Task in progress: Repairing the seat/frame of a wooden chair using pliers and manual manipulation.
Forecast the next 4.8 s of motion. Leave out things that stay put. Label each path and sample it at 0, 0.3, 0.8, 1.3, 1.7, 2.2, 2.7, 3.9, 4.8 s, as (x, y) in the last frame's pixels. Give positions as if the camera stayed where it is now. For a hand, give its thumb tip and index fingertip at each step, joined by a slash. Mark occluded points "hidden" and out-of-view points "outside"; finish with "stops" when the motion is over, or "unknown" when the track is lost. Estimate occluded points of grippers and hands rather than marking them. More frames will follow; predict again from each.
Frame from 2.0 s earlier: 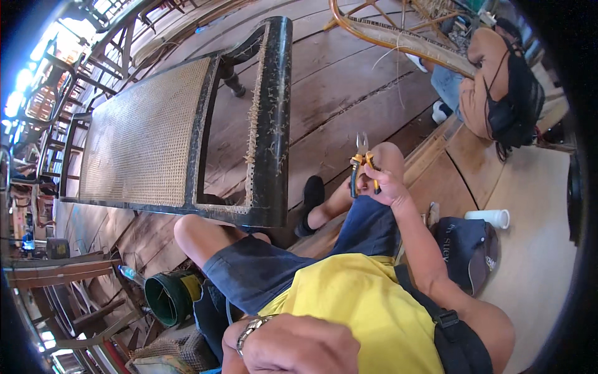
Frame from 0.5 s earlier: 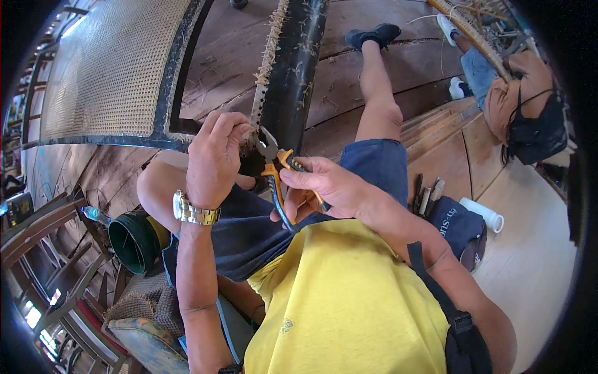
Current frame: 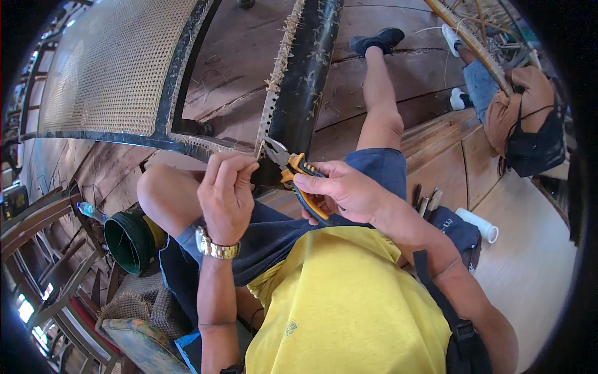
yellow and black handled pliers: (293, 170) (298, 172) (290, 186) (376, 143) (340, 174) (293, 190) (283, 179) (360, 173) (276, 177)
left hand: (250, 164)/(249, 160) (260, 170)/(256, 169) (267, 195)/(296, 184) (252, 160)/(244, 149) (256, 153)/(261, 140) (256, 146)/(255, 142) (252, 146)/(251, 144) (262, 141)/(258, 137) (251, 150)/(252, 132)
right hand: (298, 177)/(294, 189) (295, 182)/(294, 194) (281, 209)/(278, 203) (377, 153)/(362, 160) (350, 187)/(325, 190) (303, 200)/(297, 222) (288, 193)/(287, 211) (373, 188)/(351, 186) (284, 189)/(275, 206)

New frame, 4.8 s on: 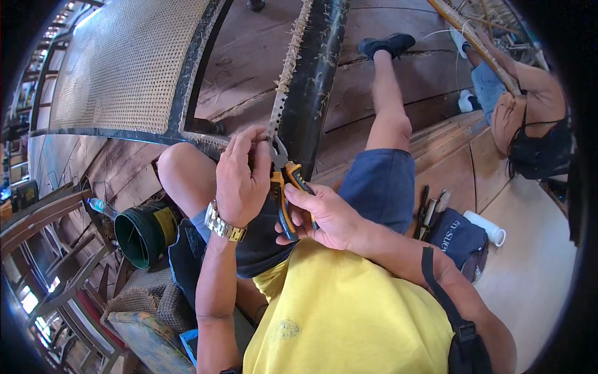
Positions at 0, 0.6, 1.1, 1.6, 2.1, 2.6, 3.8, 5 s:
yellow and black handled pliers: (285, 175) (290, 172) (427, 154) (421, 169) (368, 173) (389, 230) (386, 227) hidden
left hand: (261, 147)/(262, 130) (268, 143)/(257, 128) (254, 135)/(256, 125) (270, 130)/(269, 121) (252, 137)/(246, 119) (222, 96)/(238, 105) (230, 106)/(240, 105) (276, 139)/(289, 130)
right hand: (292, 185)/(283, 201) (288, 181)/(278, 201) (400, 164)/(387, 163) (420, 175)/(407, 175) (386, 183)/(375, 189) (397, 237)/(399, 236) (402, 253)/(404, 256) (411, 265)/(415, 263)

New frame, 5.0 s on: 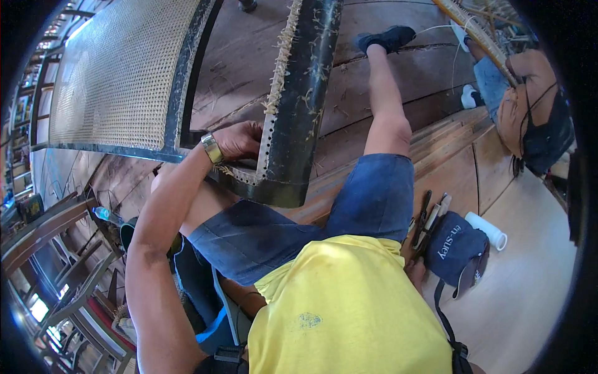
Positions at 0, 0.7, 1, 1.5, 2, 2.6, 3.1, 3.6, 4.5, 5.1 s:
left hand: (270, 154)/(284, 143) (276, 156)/(293, 144) (279, 155)/(301, 133) (274, 153)/(299, 139) (262, 153)/(276, 141) (274, 157)/(298, 144) (274, 154)/(294, 138) (266, 157)/(281, 143) (213, 119)/(223, 115) (230, 105)/(223, 101)
right hand: (413, 266)/(417, 263) (304, 160)/(301, 143) (298, 159)/(285, 138) (294, 166)/(288, 143) (293, 170)/(287, 143) (280, 114)/(272, 104) (280, 112)/(272, 104) (417, 178)/(420, 162) (393, 244)/(398, 240) (400, 237)/(414, 231)

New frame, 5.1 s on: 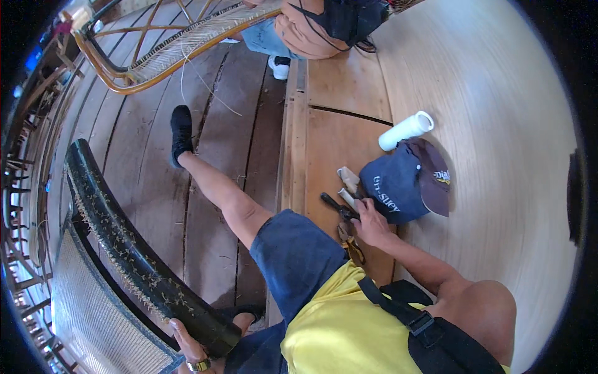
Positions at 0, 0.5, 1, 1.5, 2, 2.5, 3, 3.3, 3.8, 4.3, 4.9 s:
left hand: (170, 321)/(170, 312) (168, 292)/(176, 284) (181, 289)/(186, 275) (197, 286)/(192, 262) (198, 285)/(189, 258) (198, 285)/(189, 265) (163, 320)/(158, 305) (161, 309)/(163, 291) (168, 313)/(167, 299) (161, 316)/(163, 303) (182, 319)/(177, 299)
right hand: (355, 220)/(359, 202) (362, 215)/(361, 198) (343, 207)/(339, 193) (203, 276)/(191, 264) (202, 282)/(188, 269) (190, 295)/(171, 283) (228, 252)/(222, 240) (350, 224)/(351, 211) (370, 233)/(372, 219) (377, 226)/(380, 224) (373, 236)/(374, 227)

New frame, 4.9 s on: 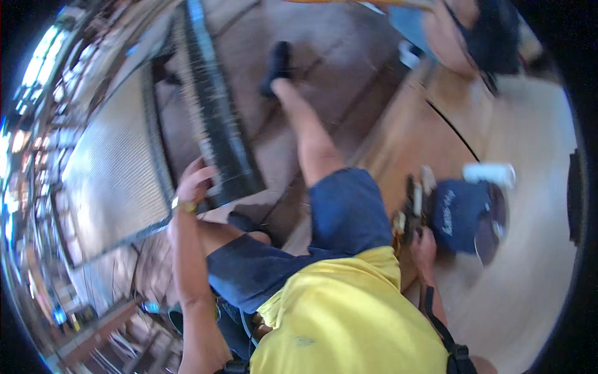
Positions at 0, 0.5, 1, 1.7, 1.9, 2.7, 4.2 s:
left hand: (209, 170)/(216, 156) (214, 134)/(203, 122) (198, 133)/(193, 132) (194, 132)/(184, 133) (194, 136)/(185, 136) (406, 327)/(402, 335) (198, 132)/(198, 133)
right hand: (415, 231)/(420, 224) (419, 218)/(431, 208) (420, 222)/(423, 217) (408, 228)/(416, 224) (406, 225)/(413, 222) (369, 174)/(374, 167) (410, 228)/(424, 216)

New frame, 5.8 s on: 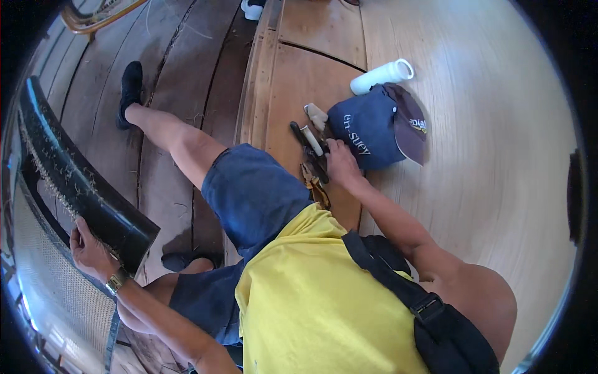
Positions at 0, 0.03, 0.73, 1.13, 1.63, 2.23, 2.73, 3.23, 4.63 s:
left hand: (81, 217)/(80, 223) (80, 217)/(79, 223) (93, 222)/(95, 212) (117, 219)/(120, 204) (144, 224)/(139, 201) (146, 222)/(138, 195) (146, 224)/(137, 194) (136, 221)/(132, 200) (105, 228)/(124, 217)
right hand: (328, 151)/(330, 141) (328, 155)/(330, 144) (289, 157)/(284, 150) (103, 276)/(97, 272) (109, 242)/(106, 234) (95, 210)/(92, 199) (107, 239)/(108, 233) (61, 226)/(60, 208) (142, 228)/(137, 226)

